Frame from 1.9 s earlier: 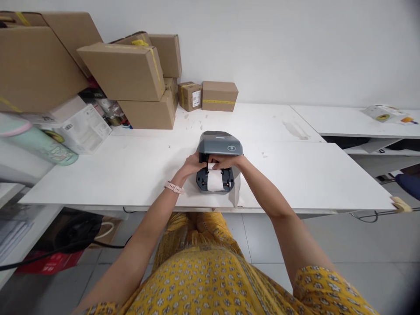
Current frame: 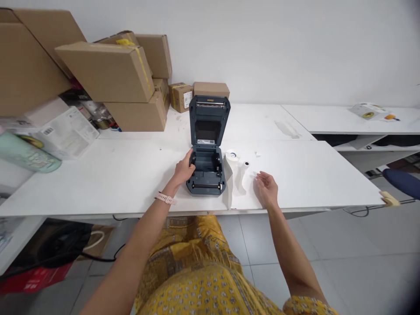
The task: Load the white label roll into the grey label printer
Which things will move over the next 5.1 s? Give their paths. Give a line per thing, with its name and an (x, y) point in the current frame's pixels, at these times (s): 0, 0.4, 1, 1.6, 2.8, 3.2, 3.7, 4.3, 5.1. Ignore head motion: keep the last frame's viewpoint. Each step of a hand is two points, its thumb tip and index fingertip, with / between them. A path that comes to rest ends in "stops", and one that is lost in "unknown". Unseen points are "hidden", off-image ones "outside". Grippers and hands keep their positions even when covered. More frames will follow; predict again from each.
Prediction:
large white label roll: (232, 159) (232, 159) (232, 159) (232, 159) (232, 159) (232, 159) (239, 149) (206, 161) (206, 160)
left hand: (191, 166)/(192, 149) (191, 166)/(191, 150) (192, 166)/(191, 150) (198, 168)/(194, 151) (198, 166)/(194, 147) (197, 165)/(190, 150) (195, 166)/(186, 151) (194, 162)/(184, 154) (195, 162)/(191, 153)
right hand: (257, 178)/(259, 173) (254, 181)/(254, 175) (250, 180)/(251, 173) (251, 189)/(251, 174) (249, 176)/(249, 172) (239, 163)/(243, 150) (235, 152)/(236, 142) (201, 170)/(201, 158) (201, 193)/(197, 179)

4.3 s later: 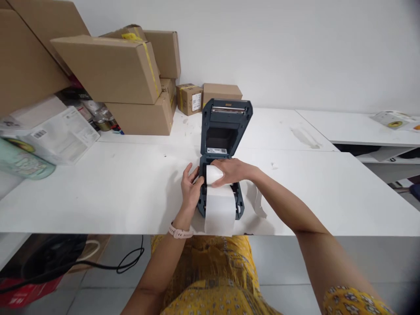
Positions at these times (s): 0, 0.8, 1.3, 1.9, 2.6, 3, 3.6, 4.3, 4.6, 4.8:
grey label printer: (222, 159) (221, 157) (222, 158) (225, 176) (221, 183) stops
left hand: (203, 176)/(192, 164) (204, 177)/(200, 164) (216, 195)/(203, 176) (218, 212)/(188, 188) (209, 199)/(198, 182) (204, 211)/(190, 195) (225, 227)/(213, 247) (191, 211)/(195, 209) (213, 211)/(197, 187) (213, 211)/(197, 186)
right hand: (212, 187)/(211, 171) (212, 217)/(207, 199) (227, 215)/(219, 201) (265, 161)/(249, 140) (239, 202)/(242, 182) (240, 204)/(246, 182) (243, 206)/(229, 200) (223, 197)/(220, 197) (238, 211)/(242, 189) (241, 212)/(246, 189)

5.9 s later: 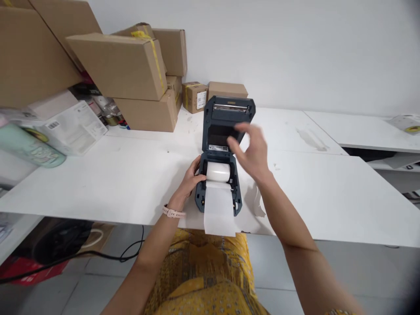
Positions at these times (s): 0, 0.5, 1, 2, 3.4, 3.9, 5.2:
large white label roll: (219, 172) (217, 171) (254, 161) (249, 166) stops
small white paper roll: (264, 180) (264, 180) (264, 179) (263, 178) (218, 178) stops
left hand: (206, 176)/(203, 154) (202, 176)/(205, 164) (202, 176)/(206, 162) (203, 175)/(205, 162) (205, 176)/(203, 161) (210, 176)/(206, 159) (210, 175)/(205, 159)
right hand: (227, 139)/(231, 125) (213, 180)/(208, 161) (258, 171)/(248, 138) (263, 181)/(261, 174) (221, 211)/(215, 200) (219, 210)/(215, 201) (223, 215)/(214, 208)

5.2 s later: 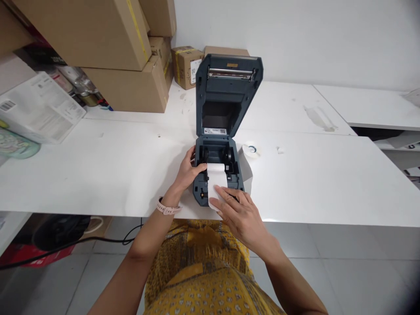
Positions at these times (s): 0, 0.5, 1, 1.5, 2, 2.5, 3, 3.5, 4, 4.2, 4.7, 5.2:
grey label printer: (220, 138) (220, 138) (220, 140) (220, 167) (219, 165) (220, 168) (219, 168) (220, 169) (222, 162) (220, 144) (221, 140) (221, 140)
small white paper roll: (216, 169) (217, 169) (217, 170) (217, 170) (217, 170) (217, 170) (217, 170) (217, 170) (217, 170) (217, 170) (217, 167) (223, 163)
left hand: (207, 163)/(200, 145) (207, 163)/(199, 144) (219, 199)/(191, 167) (210, 212)/(185, 175) (207, 184)/(192, 163) (222, 214)/(222, 236) (222, 218)/(223, 239) (197, 192)/(189, 170) (192, 152)/(189, 135) (207, 163)/(198, 138) (208, 165)/(197, 139) (204, 167)/(202, 141)
right hand: (221, 208)/(211, 201) (220, 209)/(210, 201) (289, 73)/(276, 59) (242, 182)/(232, 168) (237, 197)/(225, 181) (240, 197)/(226, 184) (231, 193)/(222, 181) (226, 195)/(223, 179) (258, 148)/(270, 106) (245, 97)/(279, 39) (217, 162)/(210, 165) (232, 171)/(216, 157)

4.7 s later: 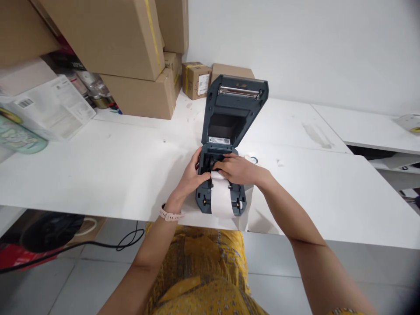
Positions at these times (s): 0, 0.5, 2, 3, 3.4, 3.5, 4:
large white label roll: (251, 161) hidden (256, 153) (218, 169) stops
small white paper roll: (220, 174) (228, 171) hidden (269, 178) stops
right hand: (220, 170)/(213, 172) (236, 179)/(220, 165) (249, 162)/(244, 147) (220, 220)/(210, 195) (215, 223)/(209, 199) (215, 223)/(209, 199) (212, 226)/(210, 199)

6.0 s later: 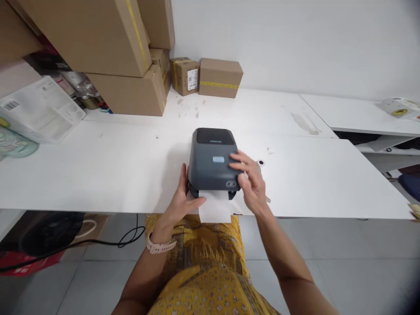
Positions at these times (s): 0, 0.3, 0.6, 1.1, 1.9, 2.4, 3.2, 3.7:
grey label printer: (214, 162) (215, 164) (213, 164) (214, 165) (214, 164) (214, 165) (214, 164) (212, 141)
left hand: (205, 196)/(182, 163) (198, 180)/(184, 160) (201, 180)/(187, 160) (195, 204)/(192, 213) (197, 201)/(194, 221) (197, 189)/(189, 169) (187, 185)/(190, 162) (195, 150)/(191, 141)
right hand: (238, 173)/(229, 165) (230, 183)/(237, 165) (230, 184)/(236, 164) (231, 183)/(235, 161) (217, 187)/(214, 175) (223, 189)/(222, 173) (244, 187)/(244, 162) (230, 77)/(244, 48)

